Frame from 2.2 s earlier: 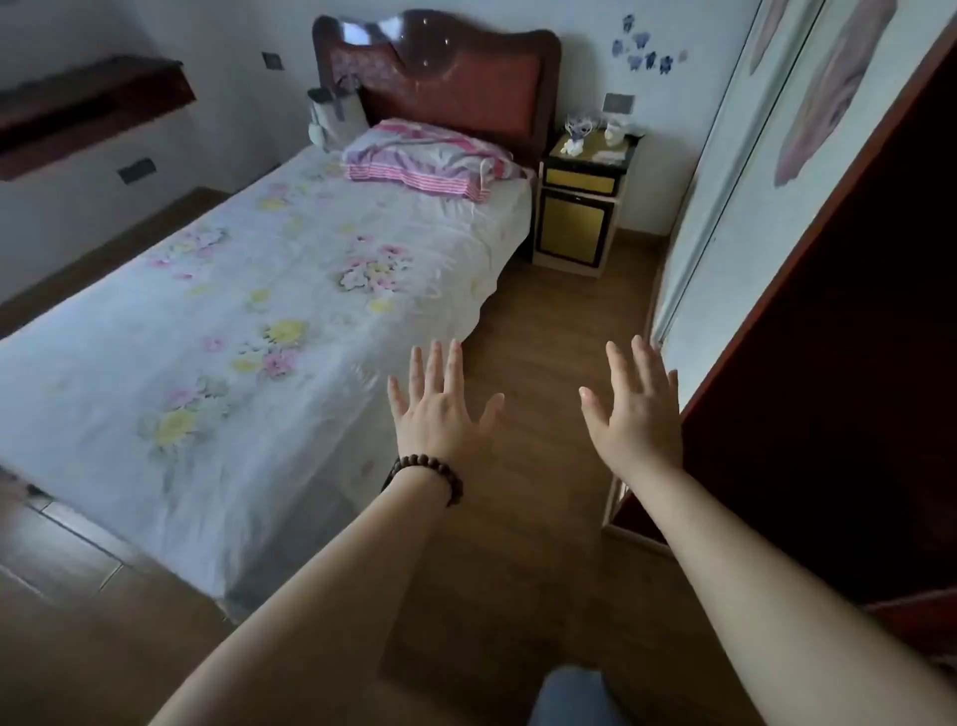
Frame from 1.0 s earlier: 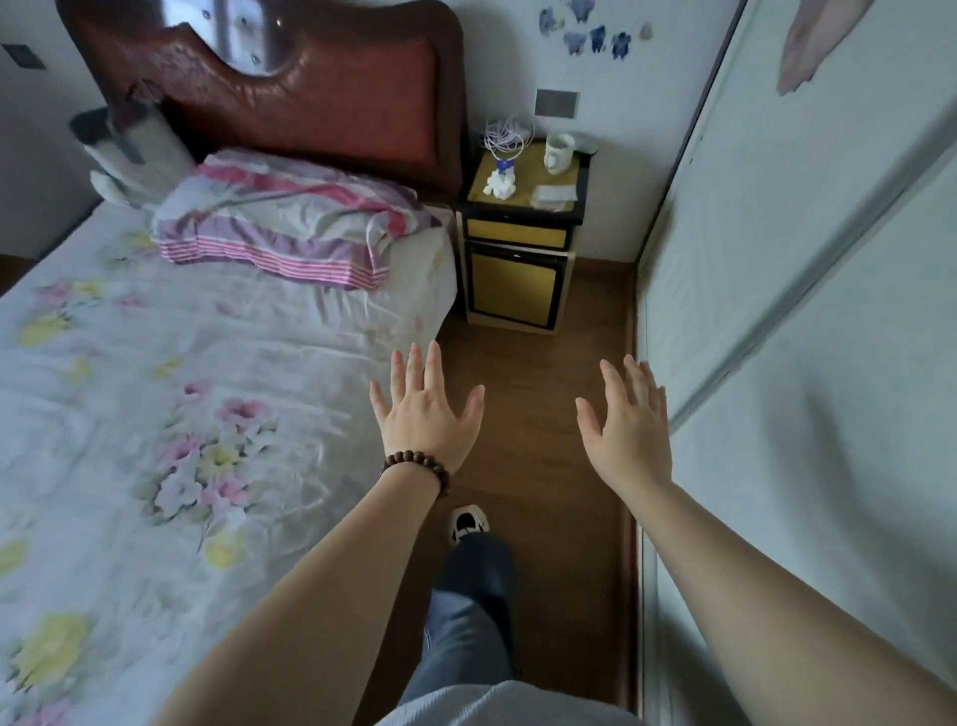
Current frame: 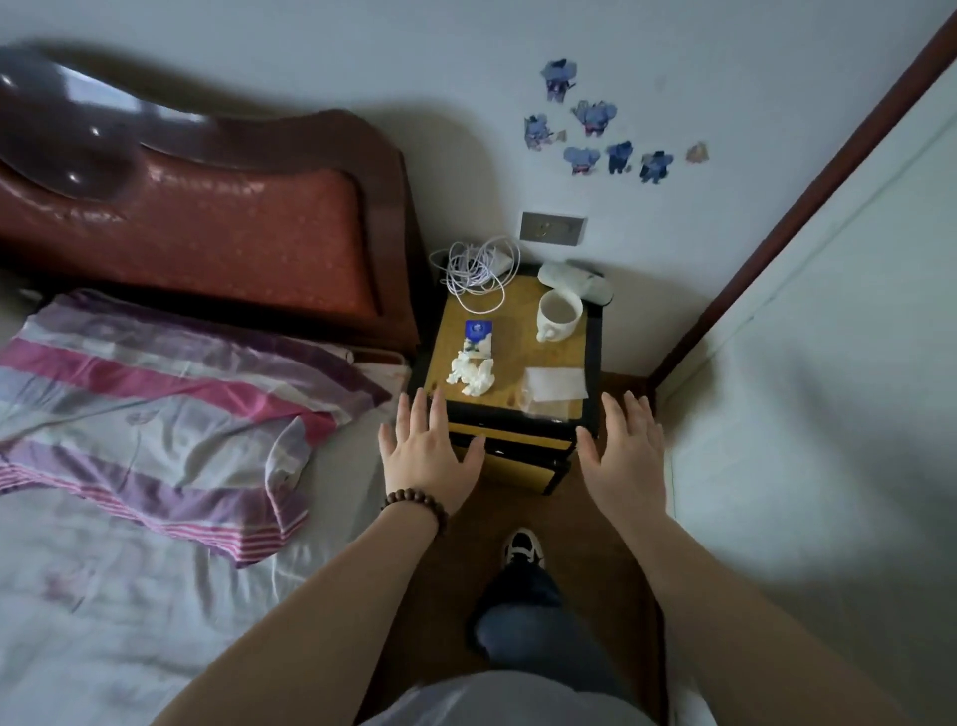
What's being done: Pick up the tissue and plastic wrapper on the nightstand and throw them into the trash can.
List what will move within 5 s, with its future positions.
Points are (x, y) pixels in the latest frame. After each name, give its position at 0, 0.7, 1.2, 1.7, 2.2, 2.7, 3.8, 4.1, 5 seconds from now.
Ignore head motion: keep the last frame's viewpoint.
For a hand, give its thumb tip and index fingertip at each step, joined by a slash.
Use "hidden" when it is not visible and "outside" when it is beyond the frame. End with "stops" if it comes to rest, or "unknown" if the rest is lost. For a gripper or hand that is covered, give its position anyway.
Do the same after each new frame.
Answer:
crumpled white tissue: (471, 373) (471, 373) (479, 381) (460, 363) (320, 293) (110, 638) hidden hidden hidden
clear plastic wrapper: (553, 388) (553, 388) (545, 387) (536, 380) (428, 263) (176, 462) hidden hidden hidden
left hand: (478, 428)/(435, 382) (495, 382)/(454, 350) (483, 387)/(469, 370) (467, 371)/(452, 352) (337, 299)/(304, 279) (141, 615)/(71, 656) unknown
right hand: (584, 429)/(608, 397) (545, 391)/(564, 369) (513, 391)/(550, 356) (528, 362)/(543, 360) (422, 257)/(430, 251) (187, 470)/(194, 459) unknown

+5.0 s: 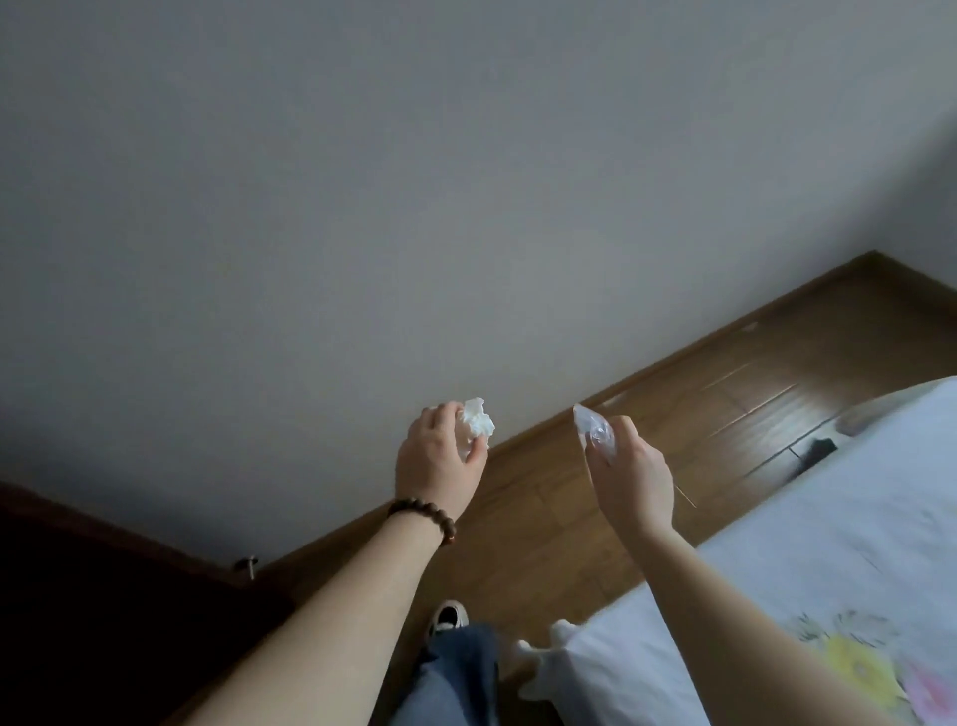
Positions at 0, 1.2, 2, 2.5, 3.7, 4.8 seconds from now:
crumpled white tissue: (473, 424) (870, 195) outside outside outside hidden
clear plastic wrapper: (595, 430) outside outside outside hidden hidden
left hand: (479, 435)/(461, 416) (875, 201)/(869, 186) outside outside outside unknown
right hand: (596, 440)/(605, 444) outside outside outside unknown

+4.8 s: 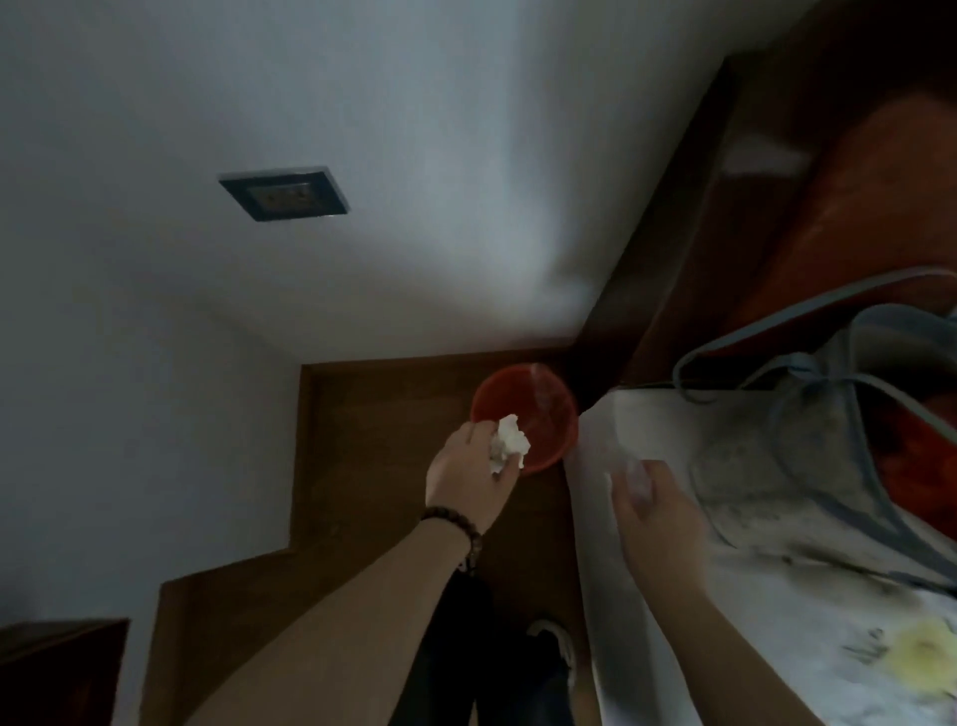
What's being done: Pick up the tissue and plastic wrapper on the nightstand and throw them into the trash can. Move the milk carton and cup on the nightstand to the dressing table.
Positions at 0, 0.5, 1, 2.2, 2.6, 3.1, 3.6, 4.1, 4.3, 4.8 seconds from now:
crumpled white tissue: (508, 443) (512, 403) hidden hidden hidden hidden hidden hidden hidden hidden
clear plastic wrapper: (636, 477) (586, 419) (525, 390) hidden hidden hidden hidden hidden hidden hidden
left hand: (516, 447)/(499, 425) (503, 403)/(481, 378) (455, 411)/(440, 389) outside unknown
right hand: (617, 471)/(623, 476) (573, 415)/(579, 420) (519, 412)/(552, 382) outside unknown

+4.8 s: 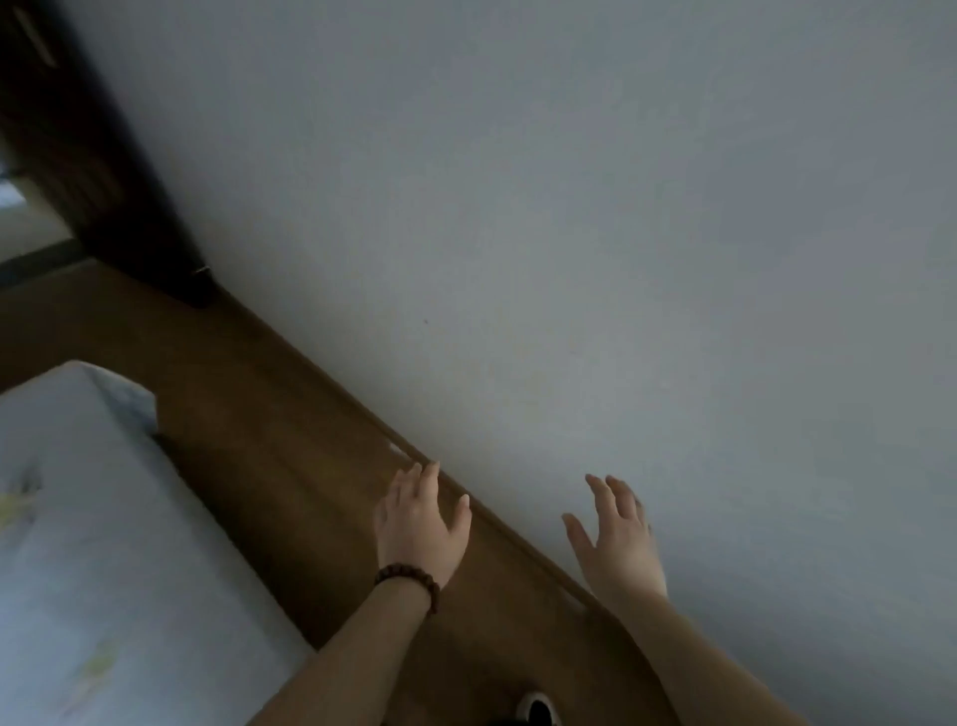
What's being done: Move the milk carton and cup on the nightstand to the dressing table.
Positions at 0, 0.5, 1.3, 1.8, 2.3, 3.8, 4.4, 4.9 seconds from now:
left hand: (464, 493)/(433, 457) (320, 403)/(281, 395) (86, 251)/(49, 254) outside outside outside unknown
right hand: (568, 511)/(592, 472) (412, 375)/(417, 351) (165, 225)/(171, 213) (53, 175)/(54, 168) outside outside outside unknown

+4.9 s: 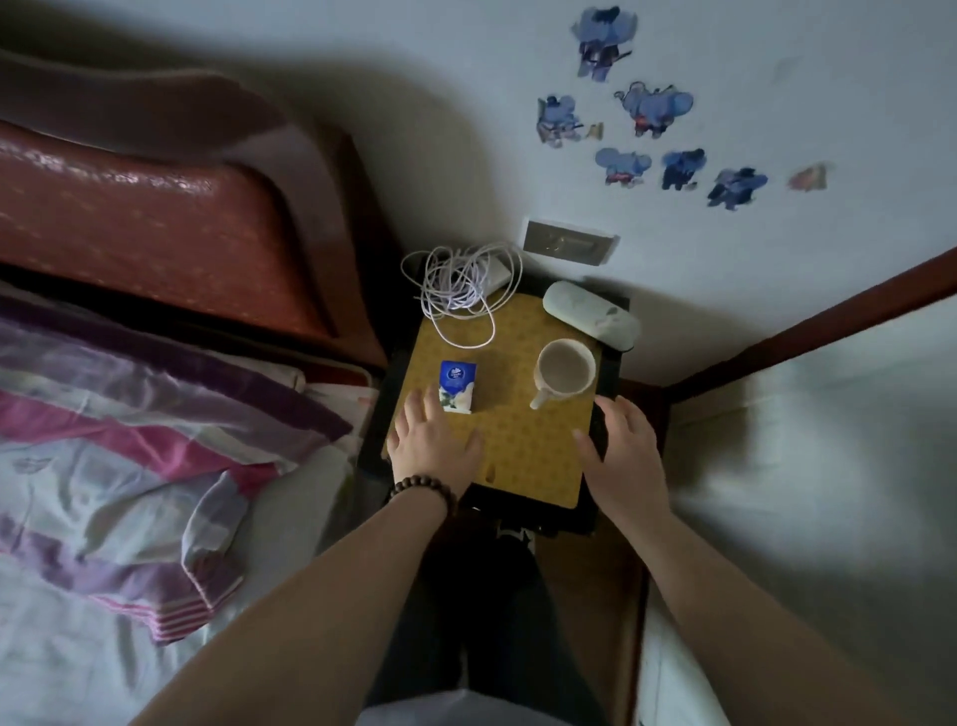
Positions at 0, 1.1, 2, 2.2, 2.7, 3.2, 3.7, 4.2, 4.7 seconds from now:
small blue and white carton: (456, 386) (461, 380) (430, 341) (379, 306) (94, 454) outside hidden hidden hidden
white mug: (564, 370) (548, 356) (524, 320) (490, 285) (219, 351) outside hidden hidden hidden
left hand: (477, 425)/(426, 382) (474, 388)/(445, 359) (445, 353)/(414, 314) (400, 323)/(356, 277) (141, 444)/(34, 450) outside unknown
right hand: (578, 427)/(600, 393) (521, 372)/(562, 312) (492, 334)/(532, 291) (454, 311)/(495, 244) (211, 421)/(187, 304) outside unknown

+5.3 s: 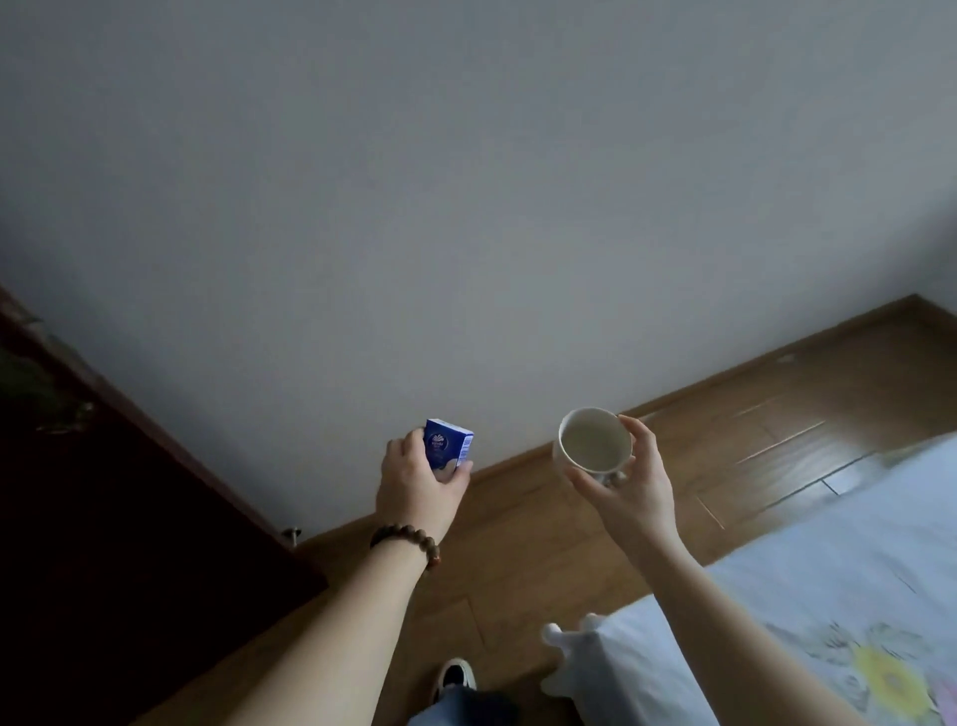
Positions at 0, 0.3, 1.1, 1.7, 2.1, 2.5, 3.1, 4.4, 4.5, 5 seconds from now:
small blue and white carton: (447, 446) (508, 344) (822, 254) outside outside outside outside hidden hidden hidden
white mug: (592, 445) (631, 363) (934, 286) outside outside outside outside hidden hidden hidden
left hand: (469, 460)/(431, 437) (523, 357)/(499, 335) (830, 265)/(815, 244) outside outside outside outside unknown
right hand: (562, 463)/(613, 417) (600, 373)/(656, 347) (896, 287)/outside outside outside outside outside unknown

